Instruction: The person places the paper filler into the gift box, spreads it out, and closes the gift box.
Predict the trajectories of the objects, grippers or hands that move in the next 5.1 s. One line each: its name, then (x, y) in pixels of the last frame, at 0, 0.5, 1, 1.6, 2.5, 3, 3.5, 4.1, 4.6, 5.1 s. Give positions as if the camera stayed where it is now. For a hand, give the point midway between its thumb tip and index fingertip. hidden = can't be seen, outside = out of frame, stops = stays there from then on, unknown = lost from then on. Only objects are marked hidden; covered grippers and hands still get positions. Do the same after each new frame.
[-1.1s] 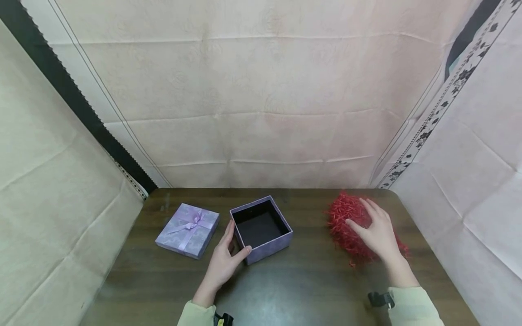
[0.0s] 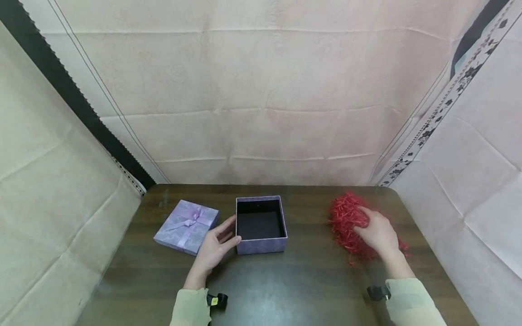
bunch of red shredded paper: (352, 216) (359, 209) (365, 199) (372, 186) (365, 171) (342, 167) (296, 179) (257, 180) (259, 203) (258, 212)
right hand: (354, 217) (365, 208) (373, 198) (380, 188) (374, 175) (352, 169) (307, 177) (272, 178) (266, 196) (262, 205)

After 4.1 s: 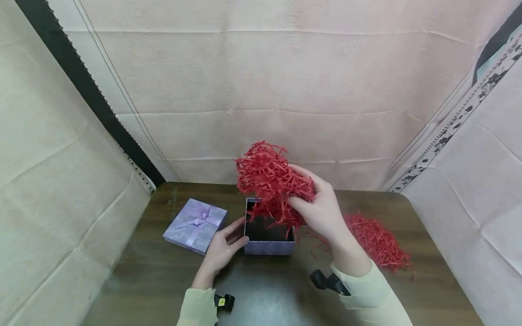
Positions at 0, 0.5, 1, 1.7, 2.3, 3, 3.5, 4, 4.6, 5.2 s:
bunch of red shredded paper: (271, 182) (270, 205) (268, 214) (260, 220) (259, 222) (260, 224) (260, 223) (267, 223) stops
right hand: (285, 180) (277, 198) (272, 207) (259, 221) (255, 220) (262, 227) (258, 227) (287, 229) (295, 241) (296, 237)

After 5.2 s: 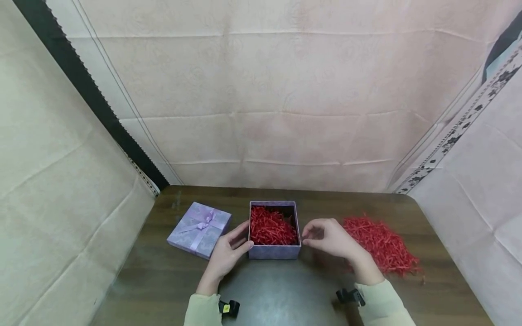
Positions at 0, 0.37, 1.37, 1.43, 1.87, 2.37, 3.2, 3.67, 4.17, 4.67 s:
bunch of red shredded paper: (378, 244) (378, 244) (378, 244) (378, 244) (378, 244) (378, 244) (378, 244) (378, 244) (364, 240) (355, 238)
right hand: (301, 241) (300, 245) (302, 245) (301, 248) (298, 246) (280, 226) (325, 220) (358, 237) (348, 239) (345, 242)

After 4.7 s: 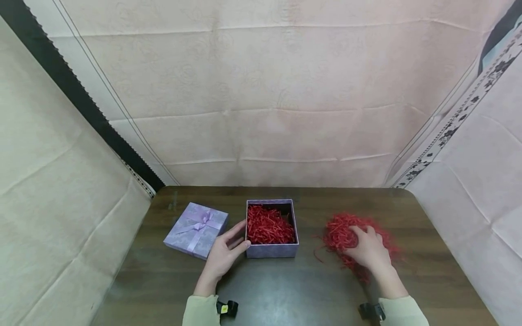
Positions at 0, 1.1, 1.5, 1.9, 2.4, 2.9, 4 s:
bunch of red shredded paper: (352, 236) (355, 230) (354, 218) (335, 206) (295, 193) (261, 201) (258, 201)
right hand: (343, 239) (358, 226) (356, 215) (338, 202) (301, 191) (269, 197) (264, 199)

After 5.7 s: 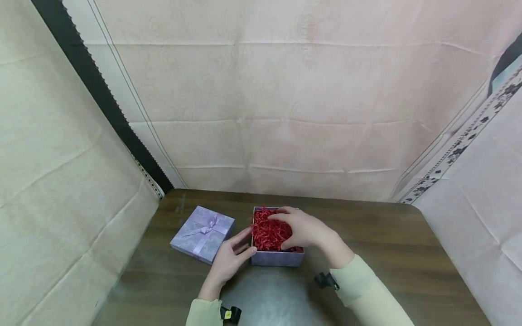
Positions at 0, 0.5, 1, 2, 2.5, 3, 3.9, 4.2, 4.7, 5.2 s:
small red paper scrap: (369, 292) (369, 292) (369, 292) (369, 292) (369, 292) (362, 286) (286, 228) hidden hidden hidden
right hand: (272, 233) (271, 236) (275, 234) (350, 274) (366, 295) (361, 286) (285, 229) (271, 230) (259, 245) (262, 243)

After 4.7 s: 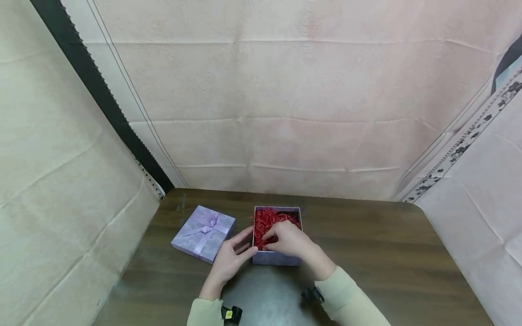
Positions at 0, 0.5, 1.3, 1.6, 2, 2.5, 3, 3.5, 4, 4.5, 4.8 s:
left hand: (254, 237) (254, 237) (254, 237) (254, 237) (254, 237) (252, 237) (197, 223) (184, 227) (187, 234) (193, 233) (188, 231)
right hand: (260, 245) (263, 243) (285, 227) (296, 227) (297, 233) stops

